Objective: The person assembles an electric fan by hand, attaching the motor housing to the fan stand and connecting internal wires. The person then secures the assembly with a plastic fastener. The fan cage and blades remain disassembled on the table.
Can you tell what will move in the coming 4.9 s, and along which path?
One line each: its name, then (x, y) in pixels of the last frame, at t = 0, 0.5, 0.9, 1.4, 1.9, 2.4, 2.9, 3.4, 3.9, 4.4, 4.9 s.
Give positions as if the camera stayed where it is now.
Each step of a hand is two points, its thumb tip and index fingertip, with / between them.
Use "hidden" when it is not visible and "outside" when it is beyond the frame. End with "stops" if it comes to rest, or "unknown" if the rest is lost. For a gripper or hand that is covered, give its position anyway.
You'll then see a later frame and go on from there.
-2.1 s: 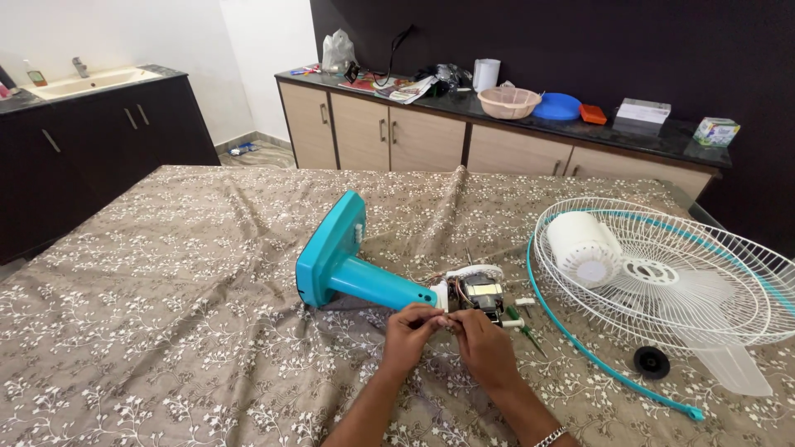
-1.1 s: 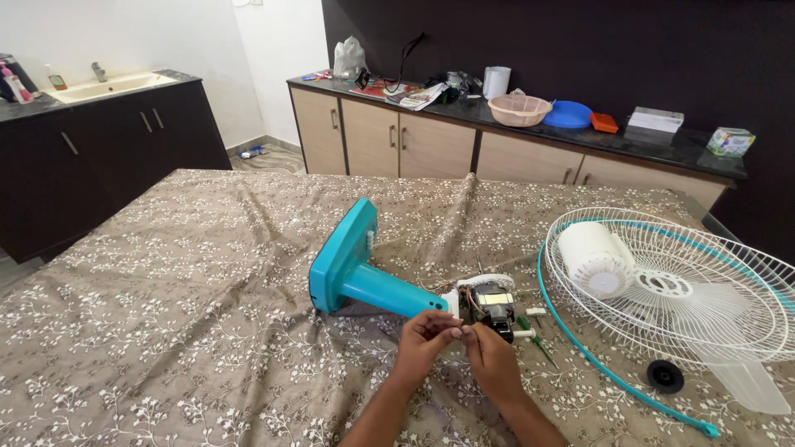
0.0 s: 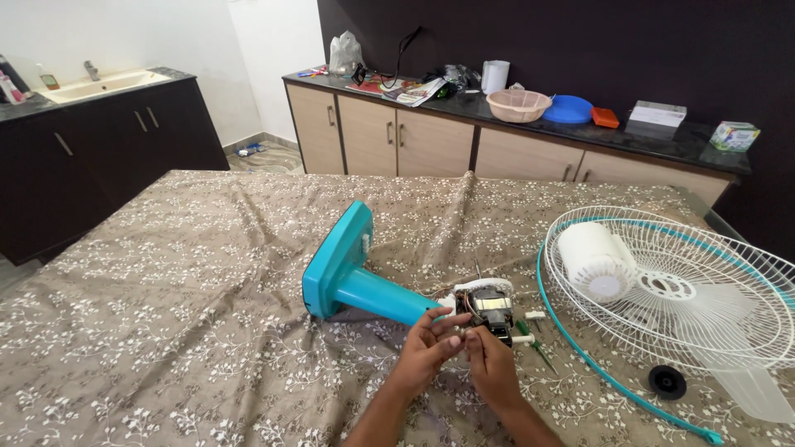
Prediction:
left hand: (454, 338)/(450, 312) (448, 334)/(451, 322) (451, 339)/(454, 332) (444, 332)/(447, 325) (450, 339)/(449, 333) stops
right hand: (470, 334)/(466, 344) (464, 338)/(465, 346) (467, 337)/(466, 346) (456, 348)/(466, 322) (464, 340)/(463, 329) (460, 343)/(463, 335) (462, 345)/(461, 334) (462, 345)/(466, 333) (466, 343)/(467, 328) (458, 346)/(457, 325) (459, 348)/(459, 335)

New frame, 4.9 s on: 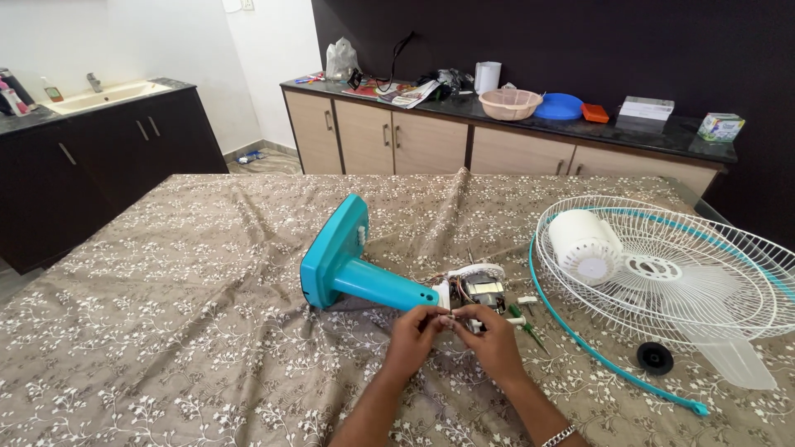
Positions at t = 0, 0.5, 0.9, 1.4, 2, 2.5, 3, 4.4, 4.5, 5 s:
left hand: (442, 322)/(445, 316) (440, 322)/(439, 314) (439, 318)/(441, 335) (443, 320)/(444, 328) (442, 323)/(440, 328) (443, 322)/(440, 326) (443, 322)/(442, 322) (436, 315)/(431, 315) (440, 319)/(433, 314) (448, 331)/(449, 323)
right hand: (453, 329)/(453, 317) (452, 334)/(451, 325) (449, 335)/(446, 325) (451, 333)/(449, 319) (453, 332)/(450, 320) (453, 332)/(450, 322) (452, 332)/(449, 325) (470, 316)/(462, 305) (476, 310)/(464, 318) (463, 314)/(451, 328)

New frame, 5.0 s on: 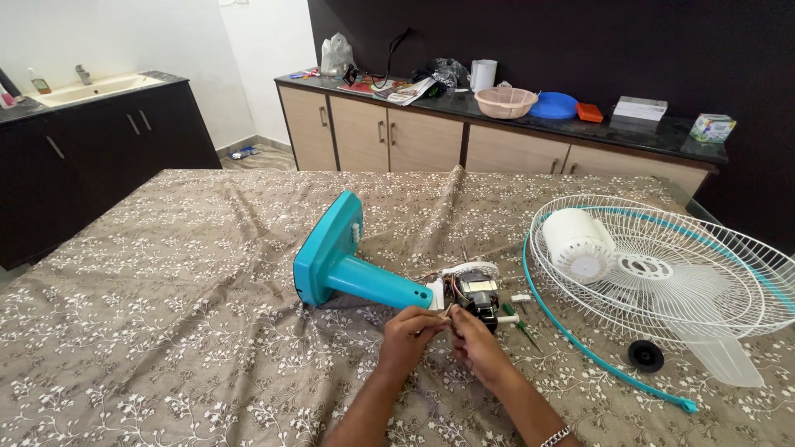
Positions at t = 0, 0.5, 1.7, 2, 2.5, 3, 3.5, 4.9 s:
teal fan stand: (350, 274) (350, 274) (349, 281) (348, 286) stops
white plastic fastener: (520, 297) (520, 297) (520, 297) (520, 297) (520, 297) (518, 297) (530, 276) (420, 303)
left hand: (442, 328)/(443, 320) (418, 302)/(394, 301) (407, 296)/(405, 296) (409, 303)/(410, 301) (411, 297)/(414, 298) (403, 294)/(411, 297) stops
right hand: (457, 311)/(446, 324) (454, 312)/(442, 318) (529, 290)/(531, 301) (535, 289)/(533, 306) (528, 306)/(532, 278) (525, 306)/(521, 288) (531, 278)/(538, 284) (424, 310)/(430, 303)

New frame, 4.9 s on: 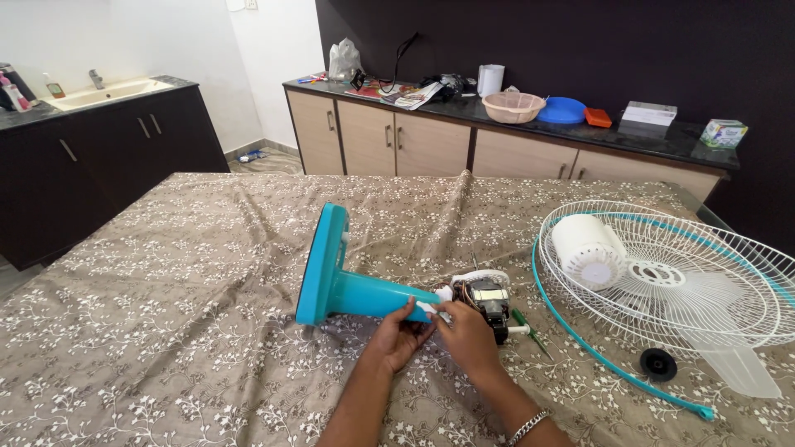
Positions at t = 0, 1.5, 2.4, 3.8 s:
right hand: (431, 315)/(437, 308) (419, 322)/(441, 316) (430, 330)/(439, 290) (442, 320)/(449, 285)

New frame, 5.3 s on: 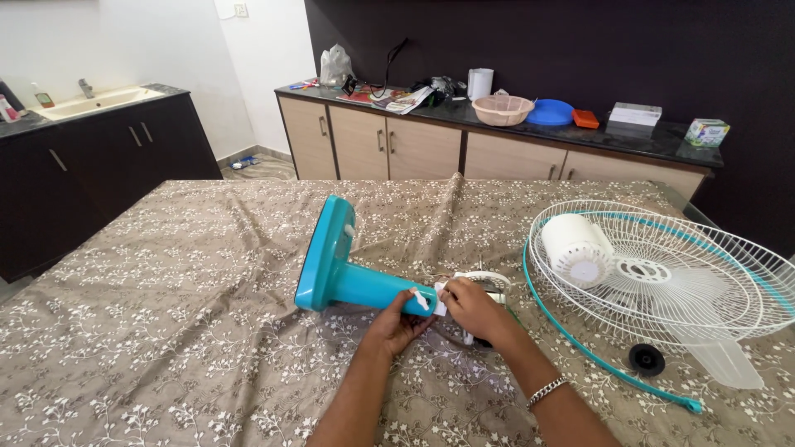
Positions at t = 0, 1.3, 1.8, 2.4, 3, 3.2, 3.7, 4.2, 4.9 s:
right hand: (442, 291)/(446, 291) (438, 349)/(436, 347) (450, 305)/(456, 295) (438, 297)/(434, 293) (432, 304)/(433, 298) (431, 299)/(440, 294) (435, 314)/(427, 302) (438, 305)/(432, 298) (446, 293)/(446, 282)

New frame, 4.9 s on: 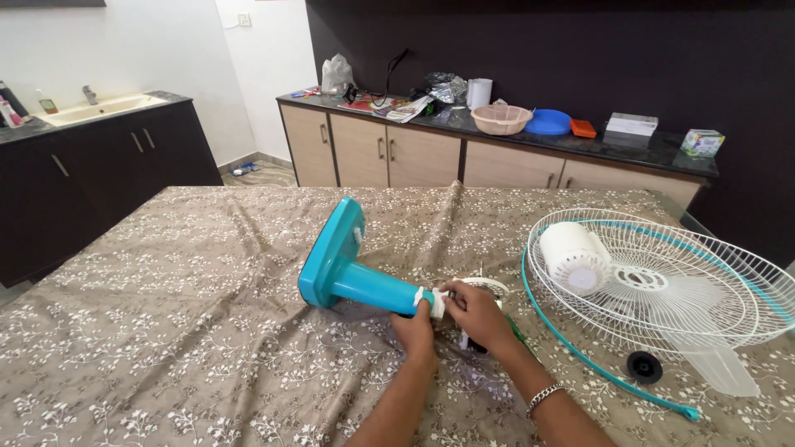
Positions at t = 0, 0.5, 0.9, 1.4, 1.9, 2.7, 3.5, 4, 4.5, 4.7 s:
teal fan stand: (354, 282) (358, 273) (373, 260) (364, 279) (365, 276) (357, 278) (345, 301) (340, 291) stops
white plastic fastener: (420, 296) (424, 302) (432, 303) (422, 307) (423, 305) (414, 311) (433, 303) (453, 297) (443, 309) (433, 319)
exposed fan motor: (487, 297) (477, 314) (484, 319) (482, 323) (480, 322) (485, 311) (483, 309) (478, 316) stops
left hand: (424, 301)/(408, 300) (430, 306)/(410, 294) (440, 303)/(416, 282) (436, 300)/(400, 288) (433, 304)/(401, 298) (422, 310)/(401, 314) (405, 281)/(419, 292) (409, 291)/(417, 301) (410, 301)/(412, 299) (407, 302)/(411, 303)
right hand: (445, 302)/(445, 291) (439, 319)/(443, 282) (446, 316)/(453, 283) (441, 304)/(454, 281) (439, 306)/(453, 286) (434, 311)/(441, 283) (422, 309)/(433, 296) (484, 294)/(488, 285) (457, 300)/(449, 290) (445, 303)/(433, 292)

